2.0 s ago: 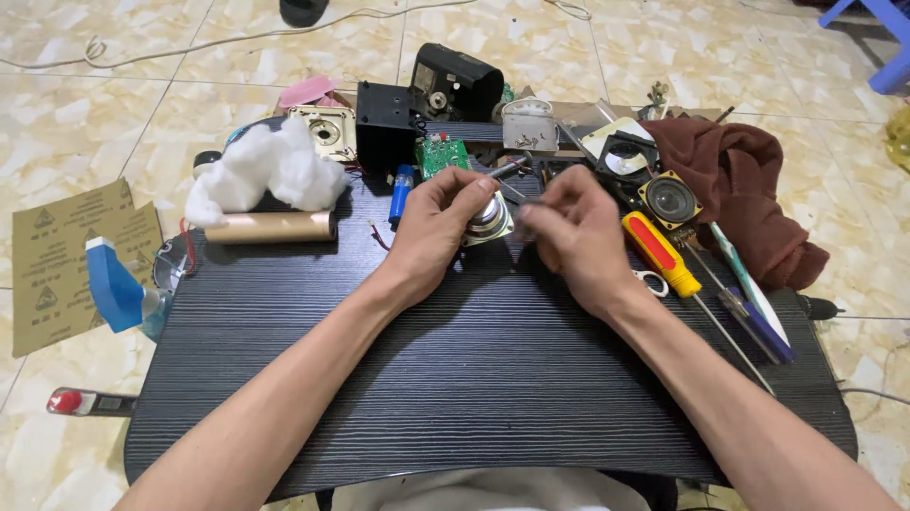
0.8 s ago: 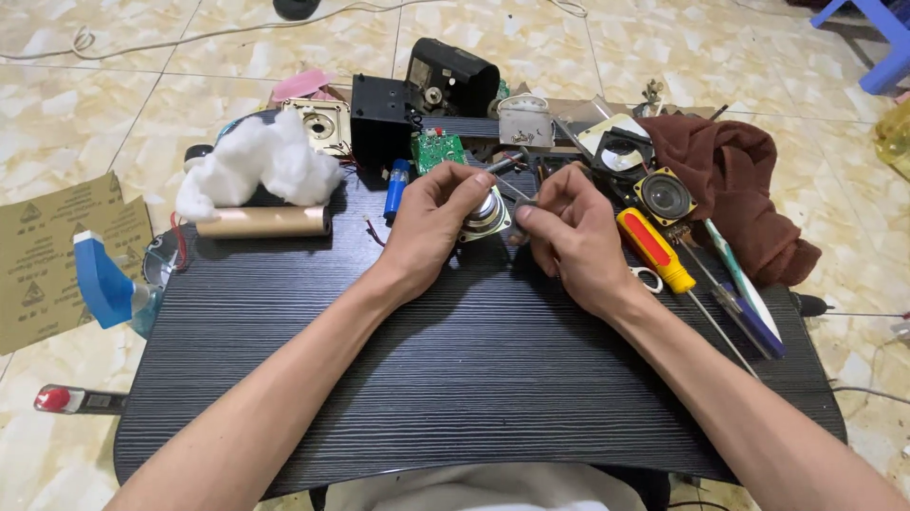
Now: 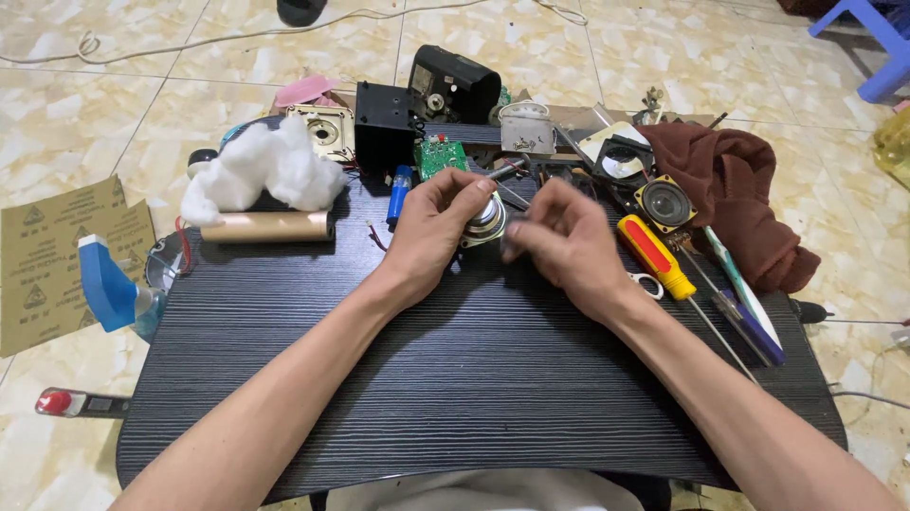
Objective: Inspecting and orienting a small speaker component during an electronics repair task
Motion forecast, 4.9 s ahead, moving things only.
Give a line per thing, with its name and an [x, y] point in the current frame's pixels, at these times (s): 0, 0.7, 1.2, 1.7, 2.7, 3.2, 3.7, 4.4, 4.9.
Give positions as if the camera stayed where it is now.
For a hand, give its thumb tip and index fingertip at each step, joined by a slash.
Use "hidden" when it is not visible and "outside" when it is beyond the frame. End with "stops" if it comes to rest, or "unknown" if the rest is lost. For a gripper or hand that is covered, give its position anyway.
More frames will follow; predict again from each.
small dark gray sandpaper piece: [510, 246] [531, 218] [526, 214] [505, 241] [521, 222] [517, 216] [529, 198] [507, 245] [512, 241]
left hand: [490, 188]/[494, 187] [486, 184]/[492, 184] [496, 186]/[489, 182] [479, 188]/[485, 178] [507, 213]/[481, 185] [499, 200]/[480, 164] [502, 194]/[494, 170] [494, 197]/[486, 182] [487, 193]/[481, 181]
right hand: [508, 229]/[530, 222] [537, 203]/[557, 194] [527, 207]/[549, 200] [505, 232]/[523, 217] [523, 211]/[524, 191] [514, 217]/[517, 194] [532, 196]/[541, 188] [510, 234]/[523, 210] [517, 222]/[532, 203]

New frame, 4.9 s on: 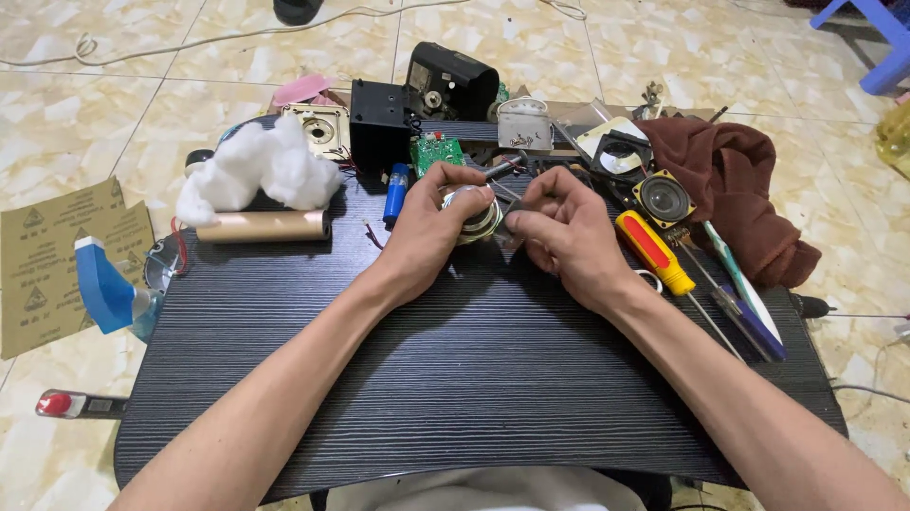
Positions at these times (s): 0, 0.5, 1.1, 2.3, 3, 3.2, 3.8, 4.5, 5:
small dark gray sandpaper piece: [509, 238] [509, 235] [507, 239] [512, 223] [528, 206] [504, 239] [526, 208] [520, 216] [515, 221]
left hand: [484, 191]/[478, 179] [484, 190]/[478, 178] [482, 189]/[478, 178] [482, 187]/[476, 178] [484, 187]/[478, 184] [483, 187]/[477, 183] [492, 189]/[485, 175] [499, 194]/[489, 182] [501, 215]/[501, 187]
right hand: [514, 219]/[529, 200] [509, 222]/[526, 198] [507, 225]/[529, 206] [519, 213]/[538, 205] [527, 200]/[548, 197] [506, 226]/[525, 217] [529, 198]/[552, 203] [520, 210]/[541, 200] [515, 219]/[532, 206]

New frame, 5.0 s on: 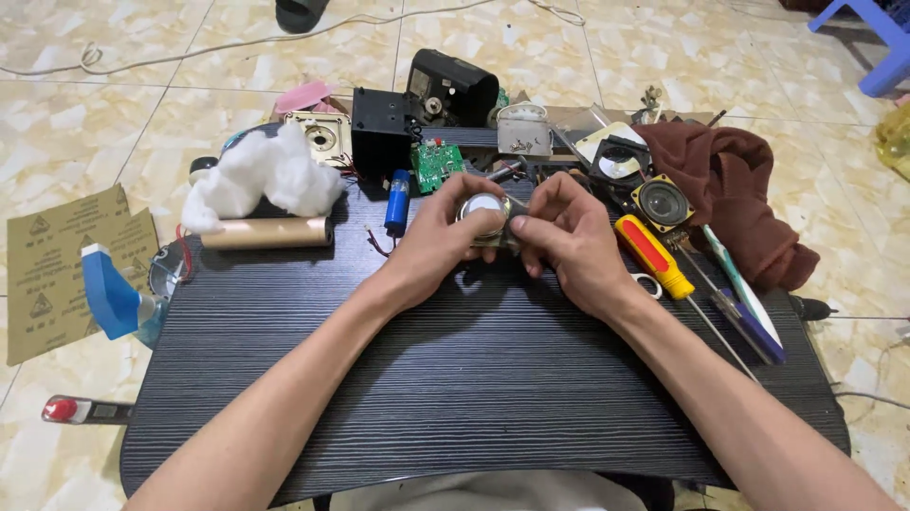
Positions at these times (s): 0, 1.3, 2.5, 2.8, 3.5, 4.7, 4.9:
left hand: [501, 219]/[501, 191] [499, 202]/[502, 180] [485, 208]/[488, 195] [479, 206]/[481, 187] [488, 211]/[485, 192] [482, 211]/[479, 185] [499, 218]/[479, 188]

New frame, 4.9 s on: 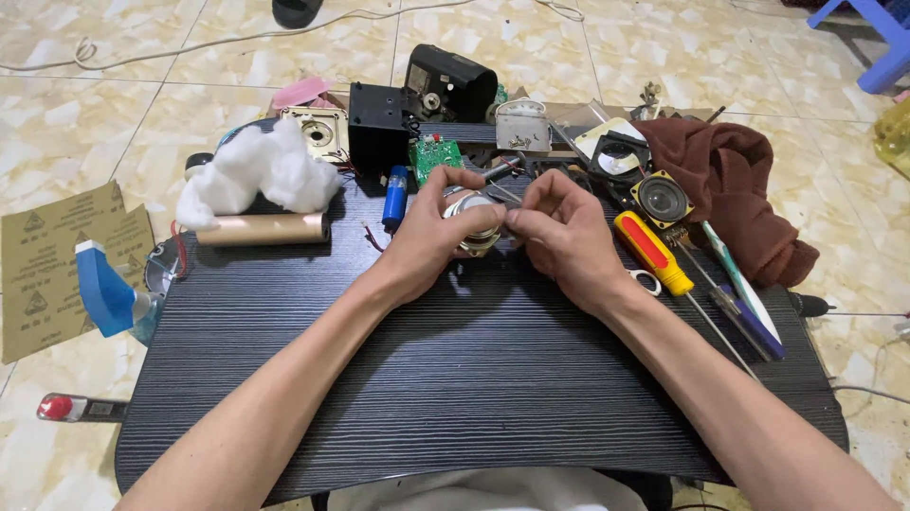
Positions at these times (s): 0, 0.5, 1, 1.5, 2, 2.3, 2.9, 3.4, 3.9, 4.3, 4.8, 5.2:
small dark gray sandpaper piece: [510, 231] [522, 214] [522, 221] [501, 239] [505, 236] [507, 230] [506, 226] [501, 232] [513, 219] [511, 222] [505, 234] [507, 229]
left hand: [496, 214]/[476, 185] [515, 221]/[490, 172] [503, 201]/[496, 183] [494, 190]/[468, 182] [495, 193]/[491, 177] [510, 225]/[493, 182] [496, 236]/[495, 184] [481, 193]/[491, 190] [488, 191]/[492, 175] [484, 187]/[486, 175] stops
right hand: [512, 216]/[528, 207] [526, 203]/[544, 197] [519, 208]/[536, 198] [502, 229]/[514, 213] [508, 222]/[519, 197] [508, 220]/[517, 196] [503, 222]/[509, 237] [495, 232]/[503, 244] [505, 214]/[514, 228] [503, 220]/[512, 237] [500, 231]/[513, 246] [505, 217]/[514, 238]

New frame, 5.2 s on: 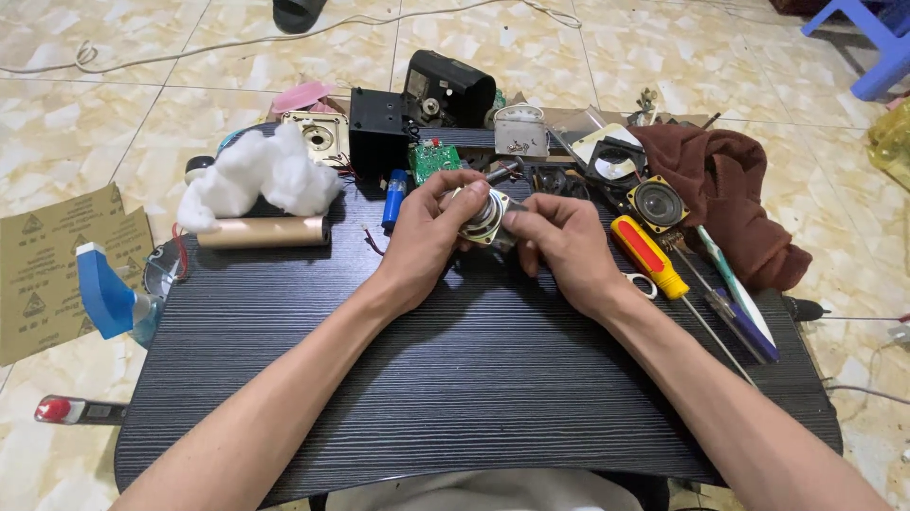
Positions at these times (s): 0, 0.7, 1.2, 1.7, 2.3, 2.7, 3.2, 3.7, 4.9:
right hand: [505, 219]/[514, 240] [504, 223]/[510, 237] [525, 198]/[526, 213] [512, 208]/[516, 227] [499, 216]/[510, 238] [494, 222]/[509, 242] [503, 210]/[513, 233] [500, 205]/[513, 234] [501, 215]/[510, 233]

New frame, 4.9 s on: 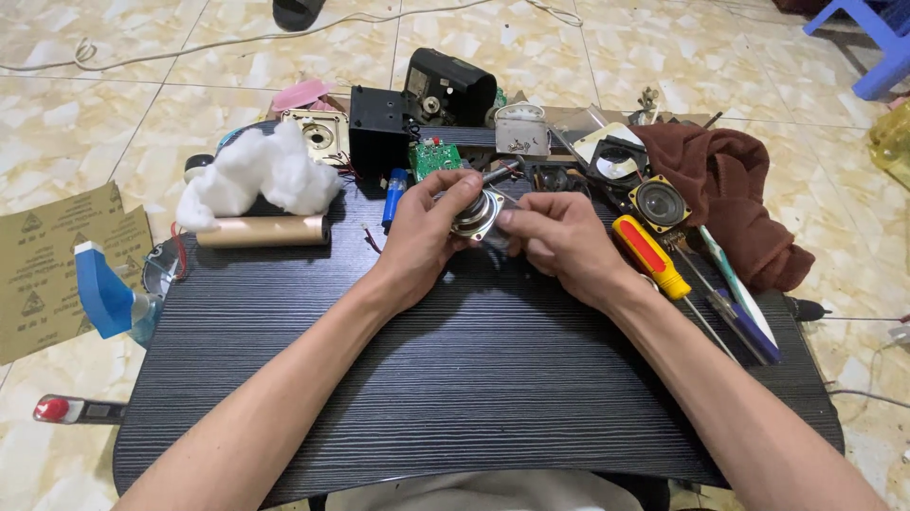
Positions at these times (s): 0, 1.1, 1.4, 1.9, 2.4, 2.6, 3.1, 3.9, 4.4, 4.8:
small dark gray sandpaper piece: [499, 233] [509, 232] [500, 227] [501, 227] [522, 198] [501, 229] [523, 206] [516, 211] [503, 226] [505, 217]
right hand: [502, 214]/[511, 232] [509, 212]/[518, 230] [509, 209]/[514, 229] [503, 213]/[510, 230] [520, 194]/[521, 217] [504, 213]/[512, 231] [522, 188]/[526, 211] [519, 200]/[524, 225] [507, 217]/[515, 236] [506, 211]/[519, 232]

